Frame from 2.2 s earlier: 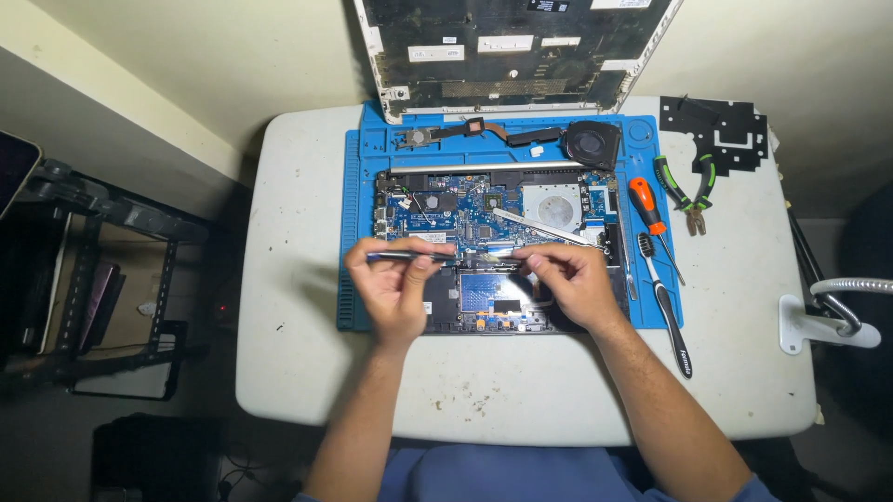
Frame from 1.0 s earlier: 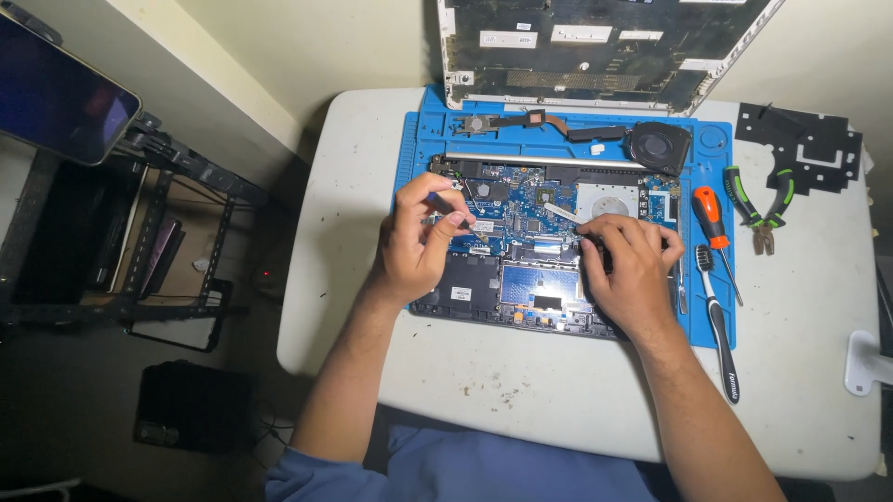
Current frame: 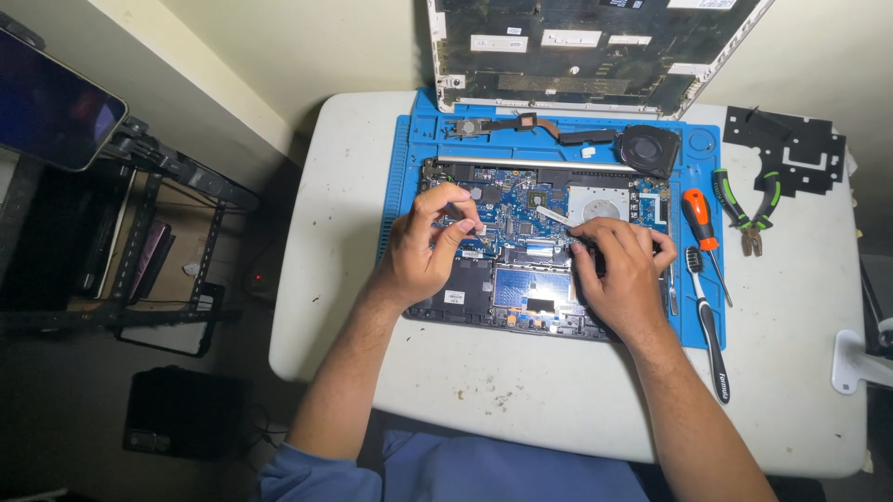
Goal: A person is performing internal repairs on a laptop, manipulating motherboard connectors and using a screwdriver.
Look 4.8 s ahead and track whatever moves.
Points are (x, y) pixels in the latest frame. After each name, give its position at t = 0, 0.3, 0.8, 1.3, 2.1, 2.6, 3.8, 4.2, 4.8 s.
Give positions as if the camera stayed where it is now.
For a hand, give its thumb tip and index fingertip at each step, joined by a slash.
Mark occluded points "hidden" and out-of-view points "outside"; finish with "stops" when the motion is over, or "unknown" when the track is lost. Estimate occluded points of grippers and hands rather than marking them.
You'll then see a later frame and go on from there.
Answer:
precision screwdriver with blue cap: (463, 219) (461, 219) (453, 211) (445, 209) (500, 227) (496, 230) (504, 222) (510, 228) (509, 231)
left hand: (463, 222)/(465, 195) (461, 219)/(463, 192) (448, 202)/(443, 169) (438, 201)/(427, 165) (515, 235)/(519, 197) (498, 223)/(514, 199) (511, 232)/(523, 192) (503, 231)/(537, 191) (514, 239)/(532, 203)

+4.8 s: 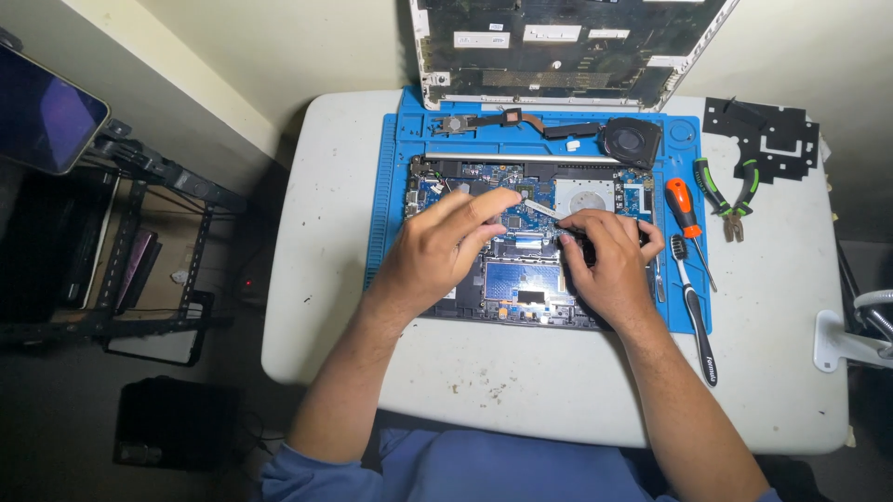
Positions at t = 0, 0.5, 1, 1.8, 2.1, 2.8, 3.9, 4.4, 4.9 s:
precision screwdriver with blue cap: (495, 220) (490, 217) (435, 200) (472, 222) (491, 232) (498, 239) (497, 243) stops
left hand: (500, 228)/(517, 192) (488, 231)/(498, 195) (412, 184)/(368, 166) (459, 219)/(416, 189) (474, 230)/(444, 201) (480, 238)/(462, 218) (475, 241)/(450, 228) (472, 242)/(444, 237) (473, 248)/(439, 247)
right hand: (565, 238)/(564, 226) (564, 237)/(561, 225) (554, 244)/(559, 229) (557, 241)/(557, 239) (554, 243)/(552, 239) (547, 249)/(547, 243) (543, 254)/(547, 250) (540, 256)/(547, 252) (541, 263)/(545, 259)

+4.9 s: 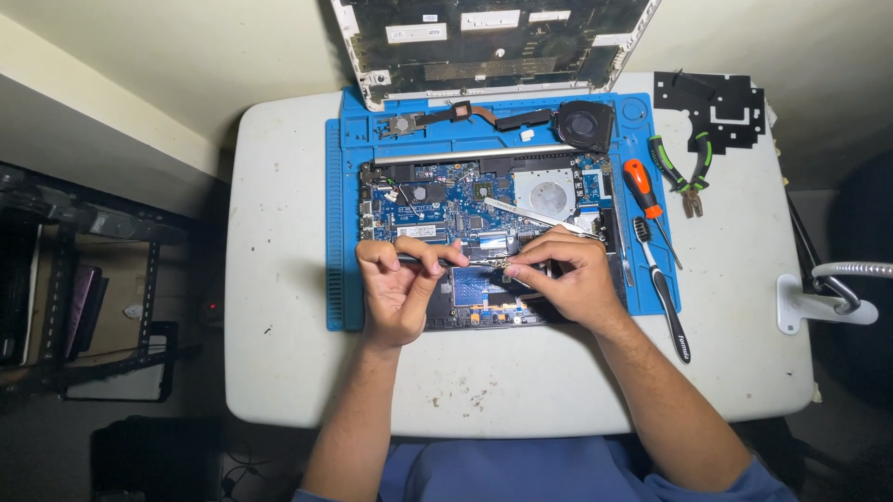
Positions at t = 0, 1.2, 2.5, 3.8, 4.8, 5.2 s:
precision screwdriver with blue cap: (453, 264) (406, 239) (496, 201) (383, 170) (290, 230) (286, 238)
silver metal tweezers: (533, 215) (533, 215) (713, 157) (703, 182) (682, 191) (671, 198)
left hand: (432, 265)/(395, 269) (395, 237)/(349, 225) (497, 196)/(468, 157) (366, 159)/(312, 126) (276, 219)/(220, 193) (275, 226)/(227, 198)
right hand: (507, 268)/(510, 264) (531, 239)/(533, 231) (691, 178)/(672, 170) (689, 188)/(646, 156) (679, 195)/(630, 185) (681, 195)/(630, 185)

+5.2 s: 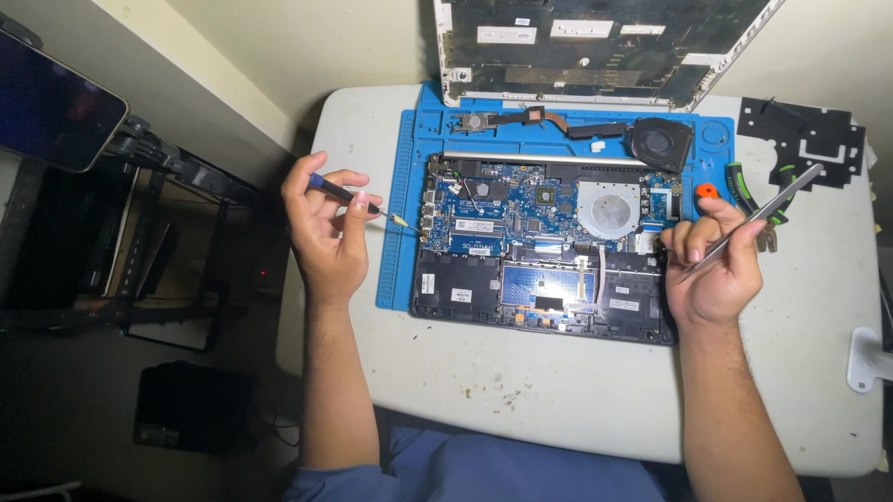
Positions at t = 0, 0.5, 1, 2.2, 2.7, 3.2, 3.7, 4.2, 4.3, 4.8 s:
precision screwdriver with blue cap: (367, 206) (378, 209) (378, 215) (399, 210) (393, 212) (395, 213) (348, 213) (467, 234) (479, 236) (491, 238)
silver metal tweezers: (754, 219) (758, 218) (752, 220) (742, 219) (737, 220) (732, 219) (728, 223) (647, 273) (647, 273) (654, 277)
left hand: (359, 195)/(324, 162) (375, 202)/(347, 170) (373, 206)/(351, 180) (410, 197)/(396, 174) (418, 196)/(383, 178) (425, 213)/(388, 180) (353, 205)/(293, 180) (444, 219)/(397, 206) (457, 223)/(410, 209) (475, 234)/(417, 209)
right hand: (760, 220)/(704, 204) (761, 220)/(705, 209) (756, 220)/(702, 213) (746, 221)/(691, 213) (740, 221)/(685, 214) (730, 219)/(681, 213) (687, 220)/(677, 212) (569, 268)/(593, 239) (571, 267)/(591, 246) (585, 257)/(602, 245)

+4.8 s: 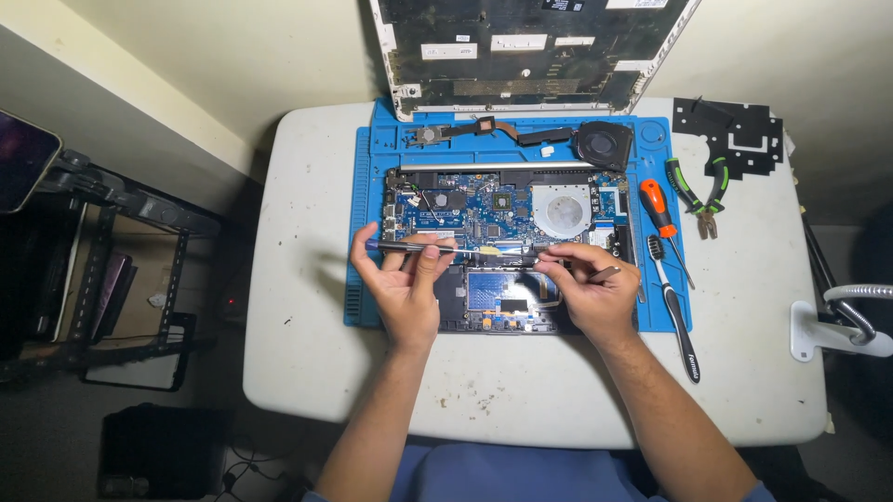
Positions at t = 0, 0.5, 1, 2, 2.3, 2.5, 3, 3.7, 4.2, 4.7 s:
precision screwdriver with blue cap: (446, 250) (475, 262) (474, 264) (405, 256) (406, 258) (410, 257) (409, 259) (410, 260) (408, 259) (455, 250)
silver metal tweezers: (600, 275) (574, 285) (570, 285) (702, 209) (646, 222) (620, 225) (599, 240) (597, 244) (602, 241) (640, 227)
left hand: (430, 247)/(371, 226) (462, 265)/(412, 236) (459, 266)/(411, 239) (392, 259)/(333, 258) (393, 261)/(333, 261) (396, 261)/(335, 260) (396, 265)/(336, 260) (397, 265)/(336, 260) (393, 265)/(332, 261) (443, 248)/(387, 226)
right hand: (537, 261)/(551, 247) (527, 266)/(536, 249) (521, 268)/(530, 252) (683, 201)/(655, 201) (629, 217)/(629, 211) (620, 221)/(616, 218) (623, 224)/(611, 222) (618, 223)/(610, 220) (610, 219)/(609, 215) (631, 224)/(629, 215)

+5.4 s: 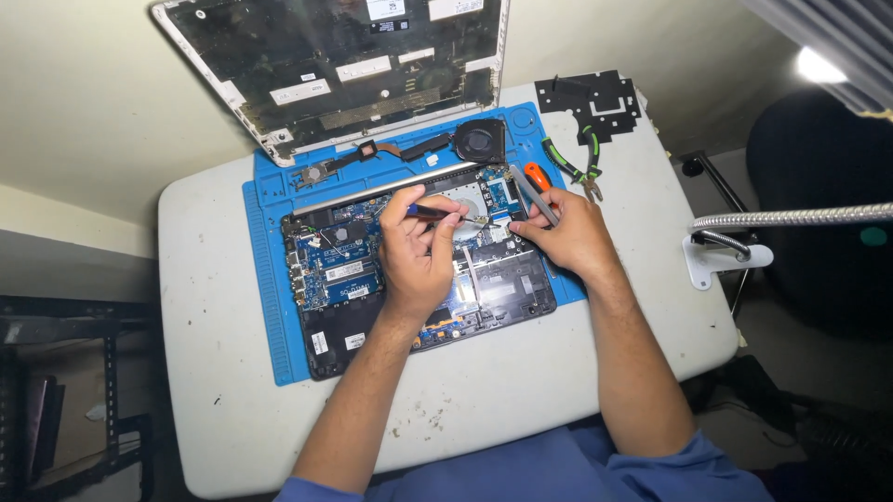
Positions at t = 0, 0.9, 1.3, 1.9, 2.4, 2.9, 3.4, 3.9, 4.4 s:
precision screwdriver with blue cap: (452, 216) (465, 211) (472, 209) (519, 203) (514, 202) (518, 194) stops
silver metal tweezers: (536, 198) (538, 192) (537, 192) (549, 207) (547, 205) (532, 214) (526, 213) (527, 229) (529, 234)
left hand: (451, 216)/(421, 185) (460, 210)/(436, 177) (469, 208)/(451, 171) (534, 196)/(552, 161) (518, 186)/(547, 145) (521, 191)/(550, 144) (533, 191)/(547, 145) (523, 191)/(537, 137) (529, 198)/(550, 146)
right hand: (520, 228)/(531, 217) (526, 221)/(535, 202) (524, 229)/(534, 204) (517, 235)/(536, 206) (537, 201)/(536, 200) (527, 219)/(527, 206) (524, 225)/(528, 211) (523, 236)/(515, 231) (510, 238)/(509, 230)

